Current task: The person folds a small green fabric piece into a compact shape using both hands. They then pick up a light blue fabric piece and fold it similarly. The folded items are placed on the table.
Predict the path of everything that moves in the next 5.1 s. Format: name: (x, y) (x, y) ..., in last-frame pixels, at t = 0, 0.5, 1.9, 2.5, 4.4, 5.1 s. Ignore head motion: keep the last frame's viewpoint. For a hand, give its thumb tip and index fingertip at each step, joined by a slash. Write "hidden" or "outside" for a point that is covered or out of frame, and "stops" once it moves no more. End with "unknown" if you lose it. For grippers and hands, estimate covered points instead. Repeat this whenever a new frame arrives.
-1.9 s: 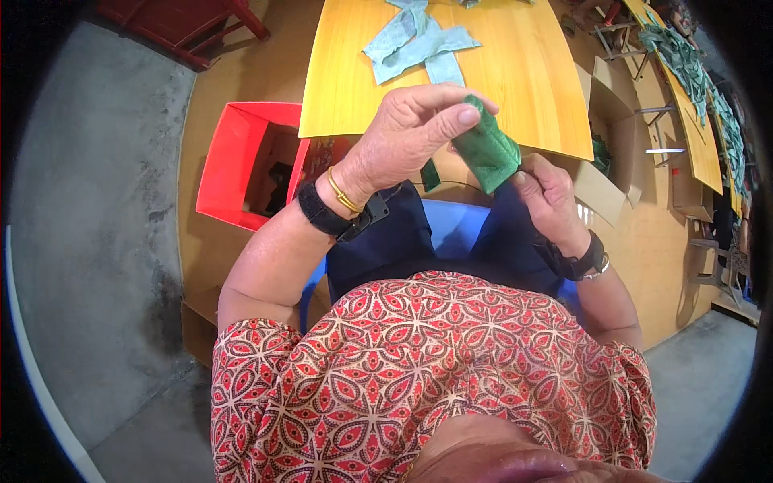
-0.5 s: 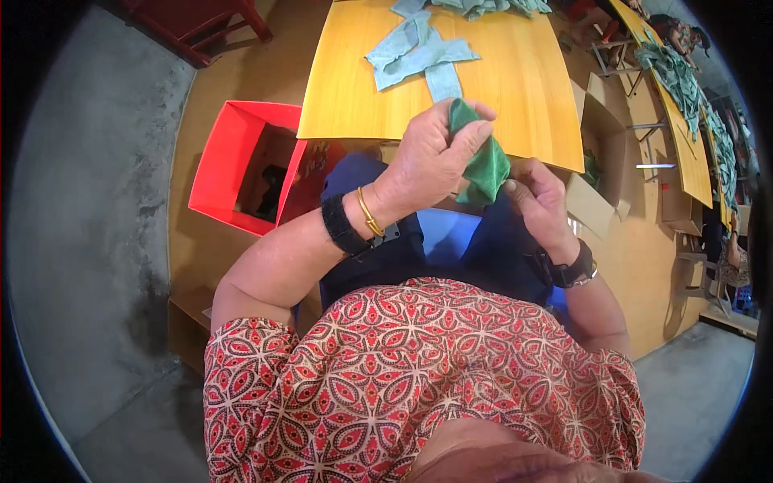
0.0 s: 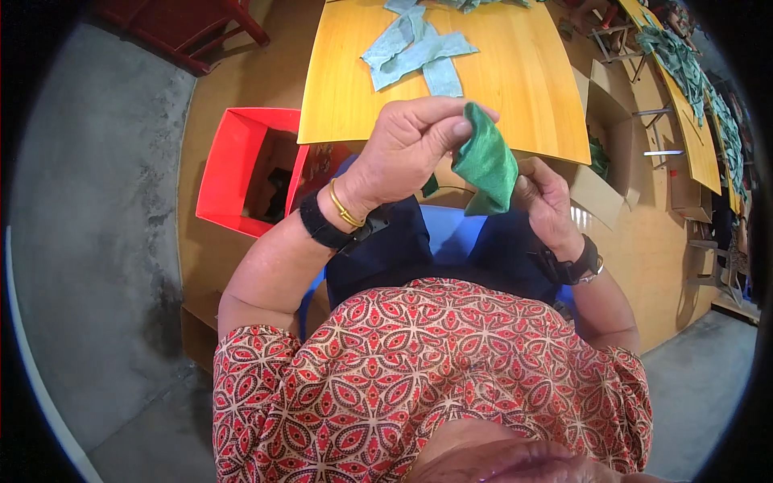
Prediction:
green fabric piece: (487, 159) (487, 175) (490, 158) (484, 159) (502, 190) (489, 205)
left hand: (469, 118)/(492, 117) (461, 127)/(481, 123) (469, 124)/(486, 120) (475, 140)/(452, 141) (499, 164)/(515, 144) (506, 190)/(509, 180)
right hand: (514, 180)/(507, 178) (517, 181)/(507, 183) (520, 175)/(516, 172) (511, 188)/(501, 180) (521, 180)/(502, 188) (511, 195)/(495, 201)

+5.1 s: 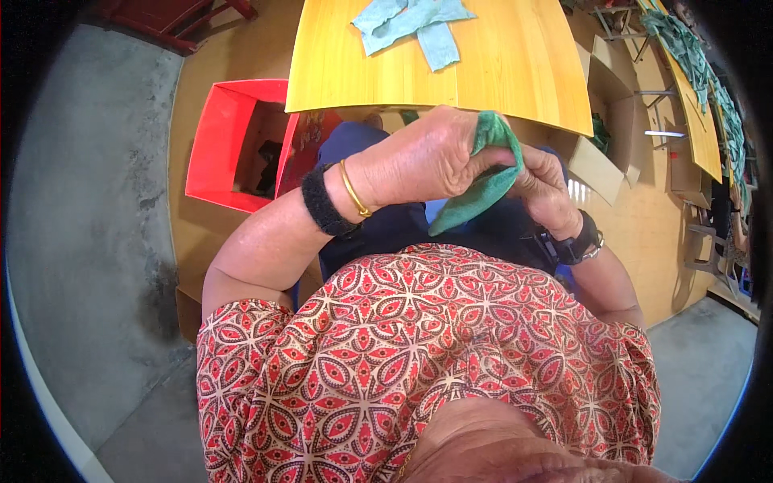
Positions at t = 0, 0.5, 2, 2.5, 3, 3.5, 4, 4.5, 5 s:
green fabric piece: (489, 175) (496, 133) (496, 150) (487, 147) (486, 148) (487, 172) (490, 116) (487, 127) (499, 111)
thin dark rod tool: hidden hidden hidden hidden hidden hidden hidden (498, 69) (562, 78)
left hand: (508, 160)/(510, 149) (494, 112)/(498, 104) (464, 127)/(504, 136) (479, 108)/(502, 108) (499, 111)/(503, 125) (503, 142)/(507, 156) (474, 83)/(472, 76) (488, 119)/(475, 111) (491, 102)/(490, 97)
right hand: (511, 166)/(495, 172) (519, 151)/(500, 139) (520, 154)/(508, 151) (524, 158)/(511, 174) (515, 155)/(502, 148) (506, 165)/(488, 146) (524, 136)/(520, 152) (500, 106)/(493, 83) (539, 107)/(536, 97)

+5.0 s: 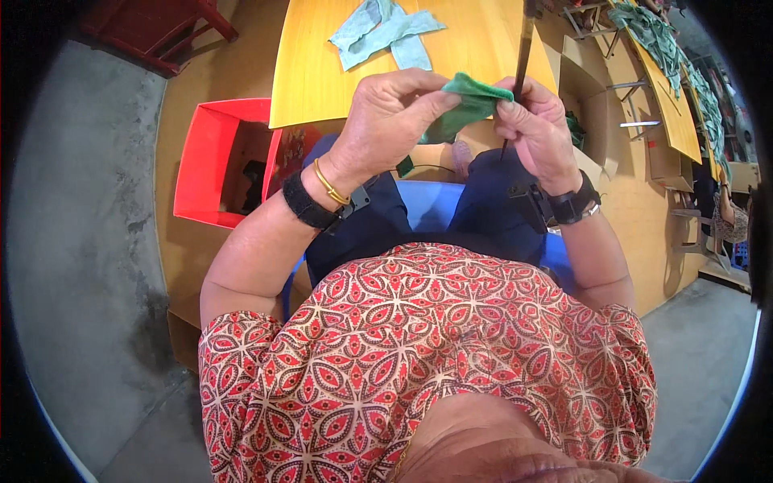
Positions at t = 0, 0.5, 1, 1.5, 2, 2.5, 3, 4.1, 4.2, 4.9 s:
green fabric piece: (465, 106) (466, 113) (451, 137) (450, 132) (431, 118) (387, 62) (440, 103) stops
thin dark rod tool: (522, 70) (505, 60) (490, 88) (488, 74) (536, 113) (545, 106) hidden (473, 78) (475, 79) (495, 79)
left hand: (457, 98)/(456, 95) (462, 105)/(468, 93) (448, 97)/(453, 95) (444, 78)/(458, 81) (423, 81)/(447, 94) (411, 76)/(409, 39) (468, 151)/(471, 74) (437, 94)/(448, 95) (432, 90)/(444, 91) (437, 98)/(447, 76)
right hand: (503, 99)/(499, 90) (491, 106)/(486, 100) (480, 117)/(471, 124) (473, 89)/(460, 82) (513, 51)/(504, 53) (535, 122)/(522, 125) (467, 94)/(452, 95) (469, 109)/(466, 115) (469, 111)/(467, 116) (485, 89)/(481, 103)

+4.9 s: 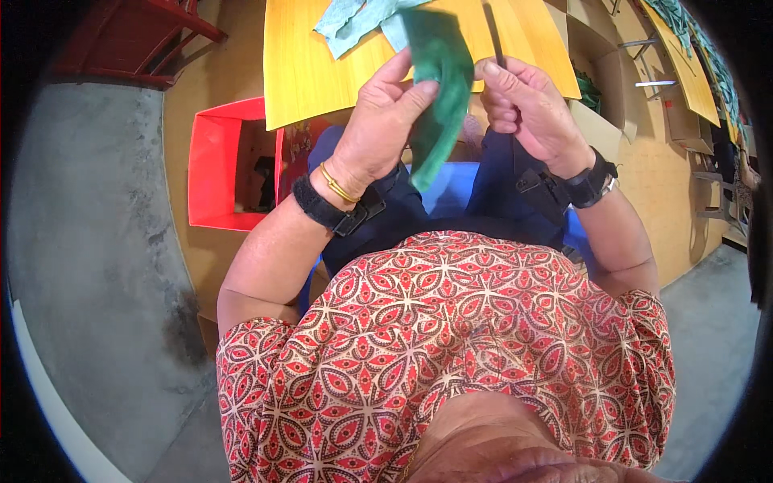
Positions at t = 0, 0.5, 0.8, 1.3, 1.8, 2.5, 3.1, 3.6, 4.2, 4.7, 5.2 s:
green fabric piece: (443, 91) (451, 107) (428, 99) (459, 75) (474, 80) (463, 91) (455, 110) (456, 118) (451, 109) (458, 118) (421, 87)
thin dark rod tool: (499, 54) (488, 59) (486, 51) (500, 62) (491, 57) (482, 73) (489, 76) (477, 72) (468, 71) (475, 61) (503, 69)
left hand: (436, 82)/(444, 56) (450, 114)/(454, 78) (423, 83)/(435, 58) (457, 115)/(464, 95) (445, 115)/(455, 104) (461, 108)/(463, 113) (449, 101)/(449, 109) (454, 105)/(452, 111) (456, 107)/(455, 116) (407, 67)/(457, 85) (409, 57)/(415, 45)
right hand: (489, 67)/(487, 83) (480, 74)/(485, 90) (483, 68)/(484, 89) (488, 69)/(484, 78) (478, 79)/(480, 97) (474, 88)/(464, 101) (472, 98)/(472, 102) (468, 97)/(468, 104) (463, 106)/(460, 106) (487, 111)/(478, 103) (536, 101)/(515, 80)

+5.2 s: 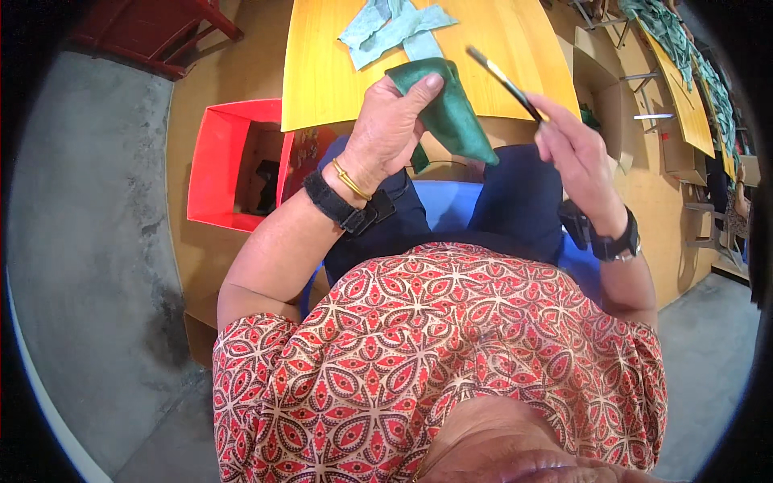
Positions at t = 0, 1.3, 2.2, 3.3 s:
thin dark rod tool: (519, 97) (511, 121) hidden hidden
left hand: (437, 76)/(443, 66) (465, 117)/(465, 99) (460, 88)/(476, 90) (487, 101)/(492, 137)
right hand: (547, 128)/(529, 108) (537, 140)/(522, 124) (491, 137)/(479, 133) (493, 155)/(477, 159)

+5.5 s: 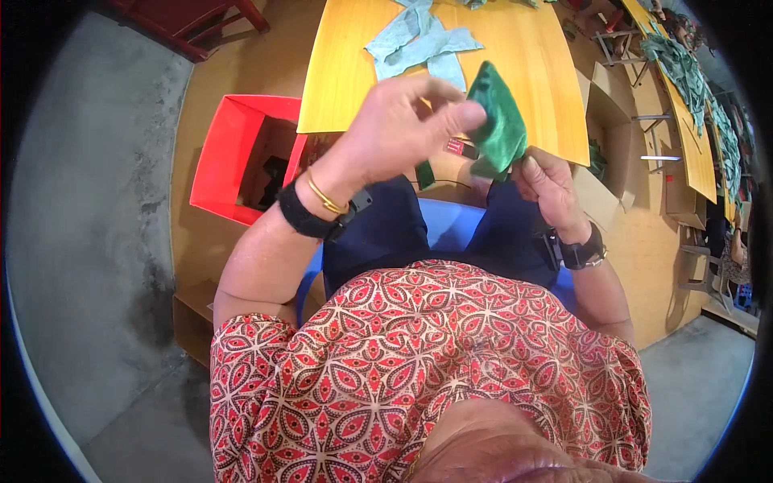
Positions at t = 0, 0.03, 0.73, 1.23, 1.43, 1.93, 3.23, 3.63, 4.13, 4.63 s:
green fabric piece: (498, 121) (489, 124) (480, 151) (466, 140) (470, 138) (467, 167) (461, 137) (465, 162) (509, 135) (492, 139)
thin dark rod tool: hidden hidden hidden hidden hidden (508, 183) (522, 150) (464, 133) hidden hidden
left hand: (468, 107)/(464, 105) (467, 105)/(466, 102) (486, 136)/(484, 131) (454, 101)/(468, 97) (453, 107)/(468, 100) (437, 146)/(440, 159) (446, 88)/(459, 99) (470, 94)/(490, 102) (472, 139)/(495, 90) (478, 112)/(475, 129)
right hand: (523, 162)/(511, 184) (521, 162)/(510, 183) (501, 184)/(483, 167) (505, 173)/(492, 188) (507, 180)/(486, 185) (506, 189)/(501, 194) (580, 175)/(576, 155) (515, 172)/(518, 168) (521, 175)/(504, 177) (509, 180)/(497, 188)

